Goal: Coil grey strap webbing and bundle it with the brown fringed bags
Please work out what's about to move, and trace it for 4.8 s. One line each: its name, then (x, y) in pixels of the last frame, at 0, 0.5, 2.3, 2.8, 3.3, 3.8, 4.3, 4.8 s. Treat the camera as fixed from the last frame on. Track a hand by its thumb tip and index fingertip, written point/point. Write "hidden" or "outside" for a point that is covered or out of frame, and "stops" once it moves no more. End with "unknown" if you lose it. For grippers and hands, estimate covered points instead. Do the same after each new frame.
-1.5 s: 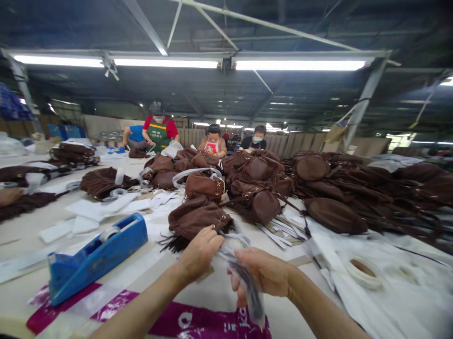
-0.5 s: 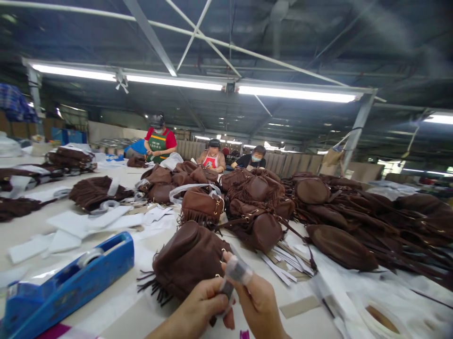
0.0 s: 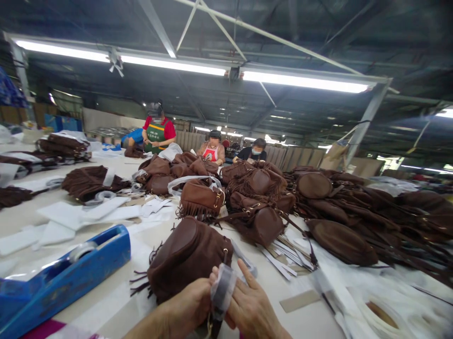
grey plastic-sleeved strap: (223, 290) (242, 318) hidden hidden (197, 316) (197, 317) (197, 316) (195, 311)
cardboard strip: (300, 300) (300, 300) (300, 300) (296, 300) (287, 310) (258, 312) (223, 323) (220, 319)
left hand: (226, 294)/(228, 308) (241, 317)/(234, 320) unknown
right hand: (226, 299)/(211, 281) (243, 334)/(221, 325) unknown

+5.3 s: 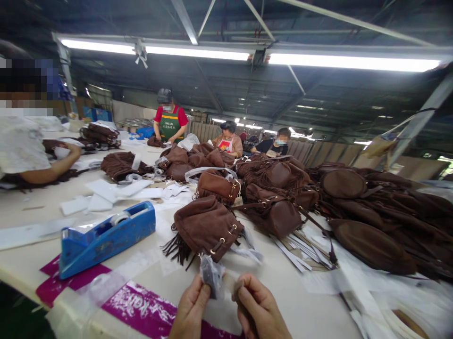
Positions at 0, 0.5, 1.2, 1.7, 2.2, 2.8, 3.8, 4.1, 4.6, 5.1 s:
grey plastic-sleeved strap: (211, 275) (212, 275) (213, 281) (203, 295) (196, 296) (187, 291) (176, 284) (177, 286) (179, 282) (175, 286)
cardboard strip: (237, 292) (233, 293) (294, 241) hidden hidden hidden hidden hidden hidden hidden
cardboard strip: hidden hidden (315, 280) (217, 319) (208, 334) (193, 315) (164, 282) (162, 280) (167, 281) (172, 285)
left hand: (211, 282)/(218, 272) (215, 282)/(223, 276) (214, 283)/(222, 291) (204, 292)/(203, 302) (186, 303)/(195, 300) (178, 297)/(172, 263) (169, 290)/(166, 305) (170, 289)/(172, 305) (171, 291)/(172, 308) (168, 296)/(170, 306)
right hand: (237, 284)/(235, 297) (232, 290)/(231, 306) (308, 271)/(314, 277) (217, 316)/(224, 334) (192, 305)/(198, 304) (183, 297)/(190, 285) unknown

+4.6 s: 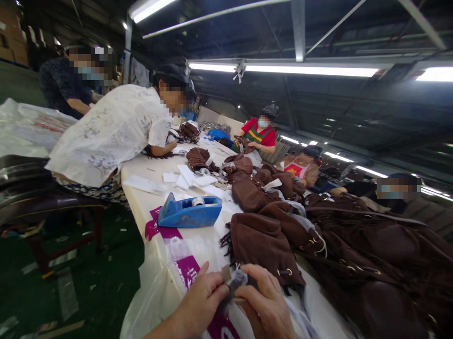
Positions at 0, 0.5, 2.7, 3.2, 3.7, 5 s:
grey plastic-sleeved strap: (237, 283) (232, 284) hidden hidden (266, 305) (263, 305)
cardboard strip: (227, 275) (230, 281) hidden hidden (262, 323) (257, 324)
right hand: (242, 296)/(235, 298) (235, 290)/(232, 273) unknown

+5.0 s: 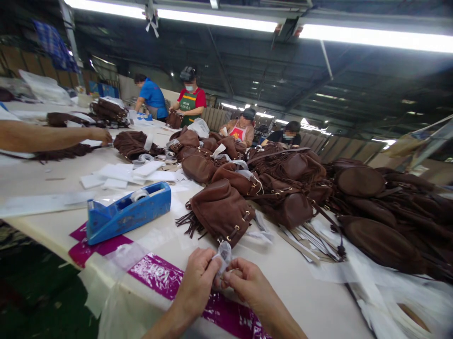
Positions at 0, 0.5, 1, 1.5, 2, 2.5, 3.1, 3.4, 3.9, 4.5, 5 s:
grey plastic-sleeved strap: (223, 261) (227, 263) (230, 266) (232, 278) (234, 276) (232, 277) (232, 280) (233, 283) (230, 282) (226, 277) (191, 249)
cardboard strip: (221, 279) (227, 279) (233, 278) (240, 278) (245, 278) (242, 281) (241, 281) (238, 285) (237, 285) (223, 287) (221, 268)
left hand: (219, 257)/(215, 274) (224, 266)/(225, 281) (227, 278)/(233, 284) (225, 276)/(223, 288) (222, 281)/(239, 270) (227, 282)/(236, 292) (229, 285)/(233, 288) (228, 286)/(228, 285) (217, 272)/(221, 290) (215, 287)/(218, 301) (197, 271)/(209, 265)
right hand: (223, 276)/(225, 275) (222, 272)/(227, 275) (238, 277)/(230, 287) (243, 276)/(238, 283) (248, 277)/(240, 287) (244, 278)/(242, 294) (242, 278)/(247, 300) (240, 279)/(245, 296) (240, 277)/(238, 291) (228, 280)/(228, 296) unknown

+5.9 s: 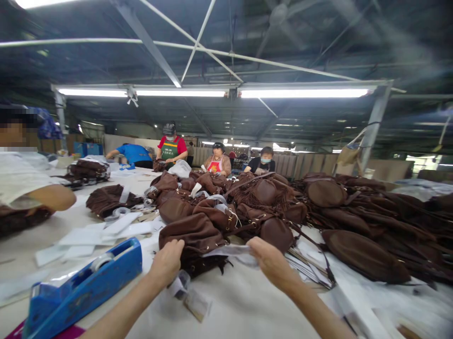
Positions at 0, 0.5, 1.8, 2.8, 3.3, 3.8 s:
brown fringed drawstring bag: (193, 239) (192, 247) (185, 245) stops
grey plastic-sleeved strap: (234, 251) (256, 296) hidden outside (242, 281) (235, 273)
left hand: (172, 255)/(182, 252) (201, 279)/(222, 249) (203, 256)/(214, 243) (235, 267)/(235, 276) (228, 266)/(230, 263) (225, 272)/(228, 274)
right hand: (250, 250)/(247, 257) (283, 304)/(277, 315) unknown

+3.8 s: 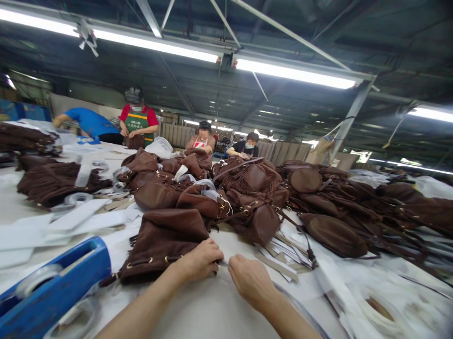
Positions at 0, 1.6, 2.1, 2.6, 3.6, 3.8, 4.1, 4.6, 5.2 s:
grey plastic-sleeved strap: (225, 264) outside outside hidden outside outside (216, 285) (215, 284) (197, 273)

